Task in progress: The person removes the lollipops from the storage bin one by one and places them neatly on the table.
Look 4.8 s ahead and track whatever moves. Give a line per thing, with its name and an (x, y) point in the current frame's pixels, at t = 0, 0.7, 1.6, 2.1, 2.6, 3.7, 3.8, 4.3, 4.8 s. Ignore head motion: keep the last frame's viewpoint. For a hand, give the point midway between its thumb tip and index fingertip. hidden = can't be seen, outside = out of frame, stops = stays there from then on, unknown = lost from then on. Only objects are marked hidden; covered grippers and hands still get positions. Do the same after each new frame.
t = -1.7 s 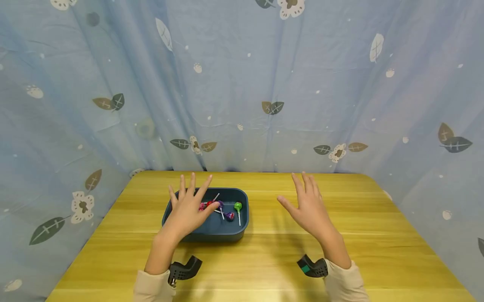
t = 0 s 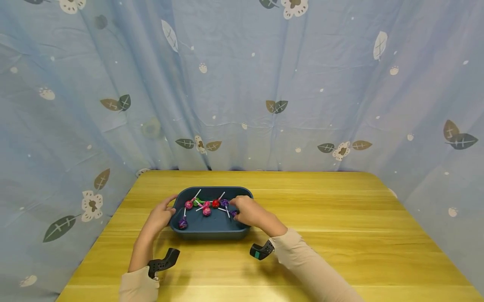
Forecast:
purple lollipop: (234, 214) (233, 213) (233, 210) (233, 209) (245, 206) (269, 199) (270, 198) (274, 202) (275, 204)
right hand: (229, 212) (231, 211) (228, 213) (230, 212) (240, 206) (265, 196) (266, 196) (271, 201) (272, 205)

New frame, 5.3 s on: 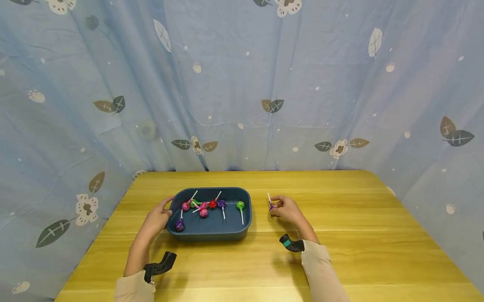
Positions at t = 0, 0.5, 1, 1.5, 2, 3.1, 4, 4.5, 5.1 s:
right hand: (268, 206) (269, 206) (269, 206) (270, 206) (270, 204) (269, 198) (251, 199) (232, 197) (219, 200)

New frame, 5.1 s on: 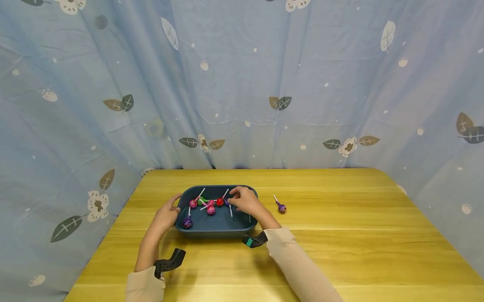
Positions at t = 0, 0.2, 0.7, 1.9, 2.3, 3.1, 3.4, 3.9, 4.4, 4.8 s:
purple lollipop: (229, 203) (229, 203) (228, 201) (228, 203) (233, 200) (249, 196) (259, 194) (274, 189) (283, 191) (284, 191)
right hand: (226, 198) (226, 198) (224, 201) (224, 203) (228, 200) (244, 195) (254, 193) (271, 187) (280, 189) (281, 189)

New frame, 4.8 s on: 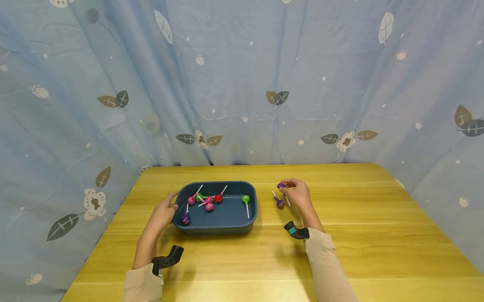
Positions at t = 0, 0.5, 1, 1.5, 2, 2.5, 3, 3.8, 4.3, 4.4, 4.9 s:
purple lollipop: (282, 187) (285, 185) (288, 186) (290, 189) (289, 192) (289, 196) (288, 201) stops
right hand: (279, 185) (284, 183) (286, 184) (290, 187) (289, 190) (289, 196) (287, 201) (287, 200) (290, 199) (291, 197) (286, 189)

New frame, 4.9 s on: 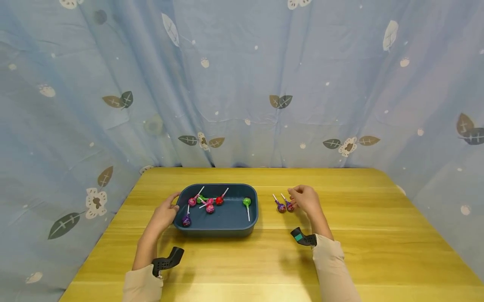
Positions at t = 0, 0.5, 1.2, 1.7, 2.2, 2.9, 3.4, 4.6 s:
pink lollipop: (210, 208) (210, 208) (210, 208) (210, 208) hidden hidden (208, 215) (228, 206)
right hand: (287, 192) (255, 187) (212, 196) (206, 196) (201, 204) (200, 208) (202, 210) (224, 202)

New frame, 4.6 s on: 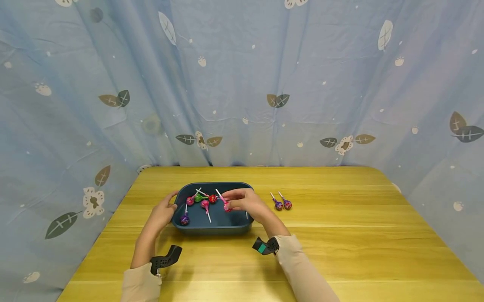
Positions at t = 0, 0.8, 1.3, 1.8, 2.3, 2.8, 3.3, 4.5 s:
pink lollipop: (226, 205) (248, 194) (265, 190) (278, 190) (291, 191) (294, 197) (296, 202) (296, 203)
right hand: (222, 201) (245, 190) (262, 187) (276, 185) (289, 187) (292, 193) (292, 197) (292, 199)

